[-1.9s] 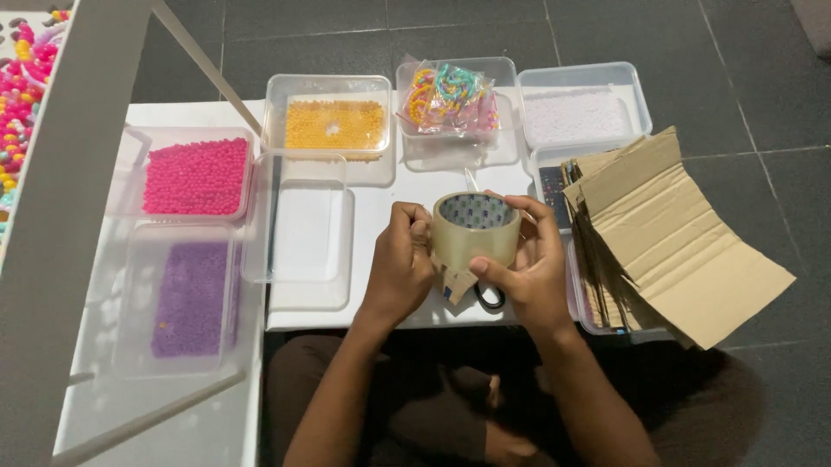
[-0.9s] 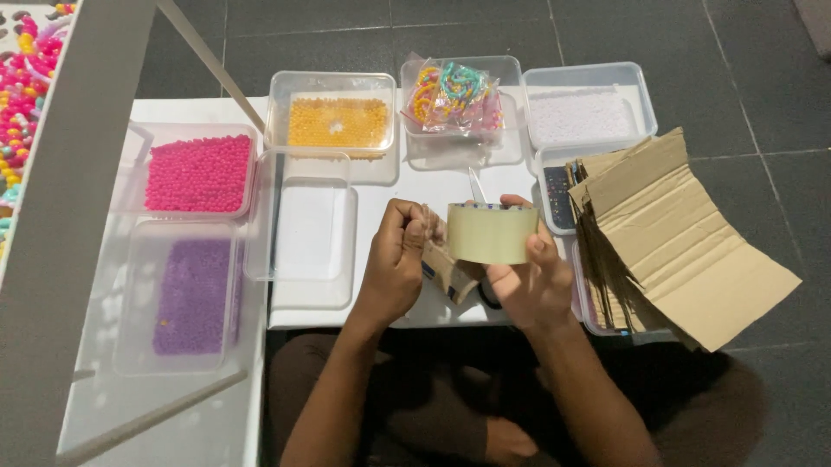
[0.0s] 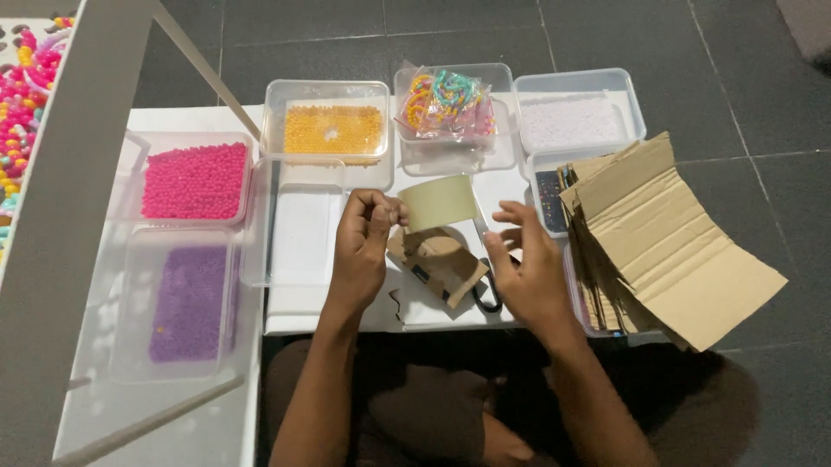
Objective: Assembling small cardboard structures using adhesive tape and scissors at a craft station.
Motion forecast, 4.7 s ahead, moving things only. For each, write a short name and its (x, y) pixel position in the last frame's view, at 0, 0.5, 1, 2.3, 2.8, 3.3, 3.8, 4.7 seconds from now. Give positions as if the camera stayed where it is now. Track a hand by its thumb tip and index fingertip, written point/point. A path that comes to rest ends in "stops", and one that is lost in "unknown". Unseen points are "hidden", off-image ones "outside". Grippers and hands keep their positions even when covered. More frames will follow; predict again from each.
roll of clear tape: (439, 204) (446, 187) (444, 188) (432, 188) (454, 194) (475, 198) (478, 202) (489, 201)
black-handled scissors: (486, 259) (487, 243) (495, 240) (455, 298) (458, 293) (467, 271) (474, 272) (474, 274)
left hand: (383, 203)/(391, 212) (390, 192)/(400, 197) (387, 189)/(397, 196) (369, 191)/(377, 194) (388, 195)/(397, 200) (418, 191)/(426, 200) stops
right hand: (486, 236)/(498, 204) (492, 290)/(494, 243) (508, 289)/(497, 234) (462, 345)/(440, 310) (460, 334)/(441, 295) (473, 295)/(444, 270) (490, 279)/(448, 269) (490, 298)/(450, 272)

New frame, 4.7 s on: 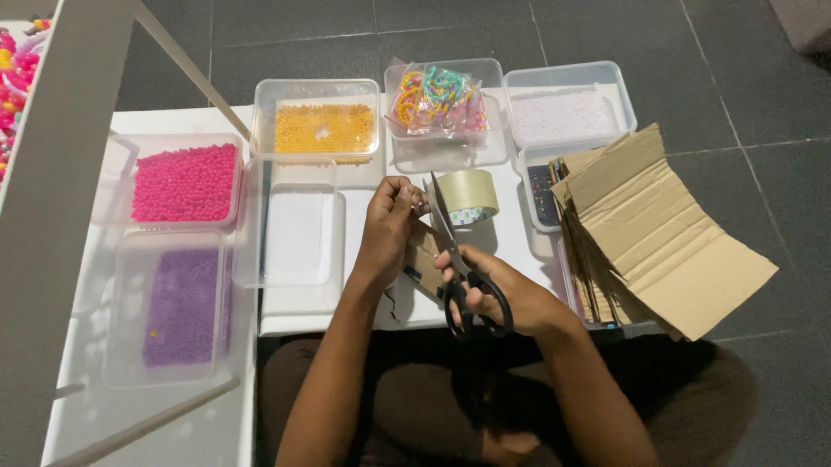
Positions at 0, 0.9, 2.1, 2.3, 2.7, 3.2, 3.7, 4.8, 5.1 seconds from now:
black-handled scissors: (460, 267) (476, 260) (464, 253) (463, 253) (478, 258) stops
small folded cardboard sleeve: (425, 258) (425, 258) (425, 258) (425, 258) (425, 258) (425, 258) (428, 233) (428, 223) (420, 216)
left hand: (405, 187)/(414, 194) (405, 191)/(414, 200) (402, 207)/(413, 211) (408, 208)/(417, 211) (440, 220)/(439, 220) (449, 226)/(449, 227) (431, 217)/(428, 208) (429, 248)/(431, 199) (414, 226)/(409, 186)
right hand: (478, 292)/(440, 267) (463, 293)/(472, 255) (474, 289)/(485, 261) (474, 291)/(482, 259) (456, 255)/(455, 229) (457, 256)/(451, 226) (472, 238)/(487, 220) (500, 250)/(512, 249) (499, 251)/(511, 249)

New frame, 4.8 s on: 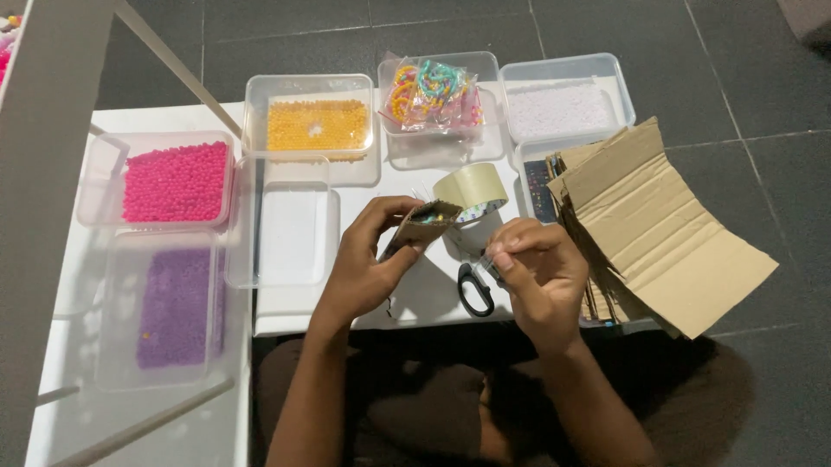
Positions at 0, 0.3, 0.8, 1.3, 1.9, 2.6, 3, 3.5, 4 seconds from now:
small folded cardboard sleeve: (419, 230) (412, 221) (396, 209) (417, 220) (421, 228) (431, 256) (432, 267) (431, 275) (432, 278)
left hand: (425, 250)/(426, 200) (409, 227)/(404, 187) (354, 210)/(351, 165) (403, 232)/(374, 188) (401, 213)/(388, 176) (411, 216)/(440, 221) (426, 224)/(450, 213) (425, 229)/(454, 235) (438, 238)/(452, 246)
right hand: (496, 252)/(509, 251) (495, 253)/(507, 252) (497, 257)/(523, 234) (511, 240)/(535, 223) (501, 244)/(518, 222) (487, 247)/(489, 240) (474, 253)/(471, 241) (464, 268)/(478, 219) (466, 271)/(477, 219)

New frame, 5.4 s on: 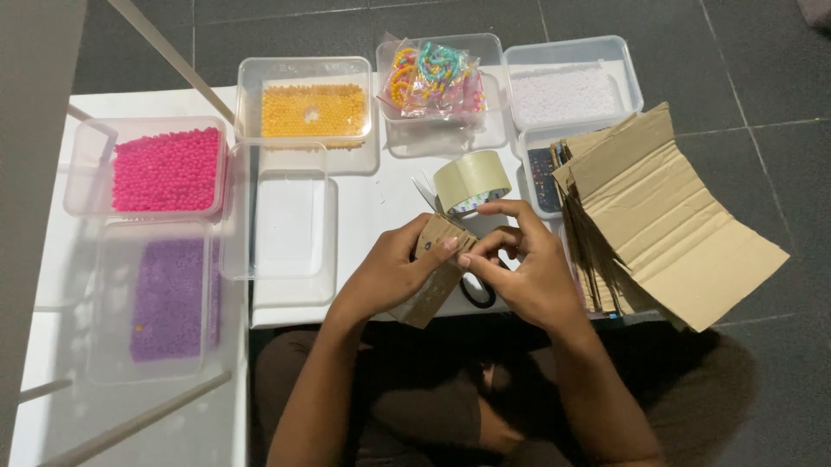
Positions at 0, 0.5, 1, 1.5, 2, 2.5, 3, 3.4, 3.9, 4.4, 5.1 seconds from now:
roll of clear tape: (471, 182) (471, 182) (471, 182) (471, 182) (471, 182) (471, 182) (471, 182) (471, 182) (471, 196) (463, 213) (459, 215)
small folded cardboard sleeve: (431, 270) (432, 269) (432, 256) (441, 262) (435, 257) (440, 259) (429, 253) (405, 235) (392, 235) stops
left hand: (451, 239)/(447, 246) (452, 238)/(446, 246) (434, 218)/(434, 233) (447, 216)/(457, 227) (455, 223)/(449, 225) (452, 223)/(451, 228) (399, 195)/(432, 216) (423, 239)/(378, 172) (424, 222)/(403, 169) (429, 207)/(423, 194) (417, 206)/(418, 210)
right hand: (461, 264)/(477, 214) (465, 260)/(481, 212) (476, 233)/(488, 205) (455, 233)/(464, 212) (460, 233)/(459, 209) (449, 237)/(458, 207) (485, 217)/(466, 202) (481, 215)/(493, 173) (476, 217)/(479, 198) (452, 243)/(458, 215) (447, 247)/(463, 211)

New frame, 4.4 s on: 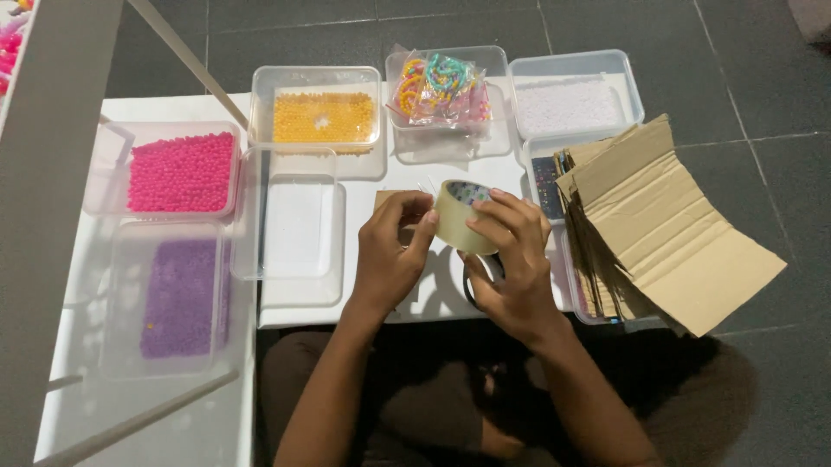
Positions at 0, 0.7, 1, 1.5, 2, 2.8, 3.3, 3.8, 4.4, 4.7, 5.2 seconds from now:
roll of clear tape: (469, 217) (465, 219) (466, 221) (472, 221) (474, 218) (478, 212) (473, 208) (436, 184) (428, 187) (422, 173) (419, 168)
black-handled scissors: (473, 269) (473, 269) (473, 269) (473, 269) (473, 269) (473, 269) (473, 269) (474, 251) (468, 258) (478, 242) (450, 314)
left hand: (435, 212)/(428, 199) (423, 210)/(424, 214) (420, 213)/(422, 218) (420, 218)/(427, 224) (417, 217)/(424, 223) (411, 210)/(416, 219) (408, 211)/(411, 219) (379, 201)/(384, 211) (379, 200)/(383, 208) (357, 191)/(365, 202) (353, 194)/(361, 193)
right hand: (457, 247)/(464, 220) (452, 252)/(469, 216) (451, 243)/(509, 185) (481, 232)/(525, 179) (504, 221)/(516, 183) (521, 205)/(510, 183) (536, 201)/(495, 179) (480, 256)/(484, 224) (474, 286)/(473, 236) (479, 278)/(488, 208) (463, 381)/(437, 319)

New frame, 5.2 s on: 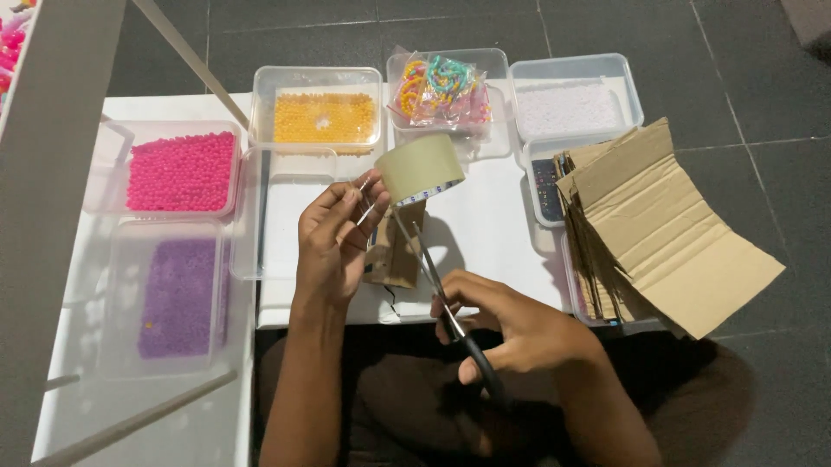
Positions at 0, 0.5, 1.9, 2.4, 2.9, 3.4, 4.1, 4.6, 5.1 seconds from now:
roll of clear tape: (419, 170) (429, 170) (481, 195) (484, 198) (485, 199) (484, 200) (464, 203) (485, 201) (485, 201)
black-handled scissors: (451, 315) (441, 308) (464, 271) (470, 265) (469, 266) (464, 268) (457, 269) (464, 278) (460, 262)
left hand: (353, 194)/(361, 194) (359, 191)/(367, 198) (421, 195)/(426, 200) (424, 196)/(425, 204) (427, 200)/(431, 204) (427, 198)/(431, 204) (409, 208)/(412, 213) (423, 209)/(423, 216) (418, 212)/(419, 222)
right hand: (463, 383)/(436, 320) (450, 367)/(429, 319) (467, 286)/(443, 274) (488, 283)/(446, 270) (484, 279)/(444, 268) (471, 280)/(442, 267) (436, 294)/(443, 260) (438, 299)/(457, 256) (443, 294)/(475, 268)

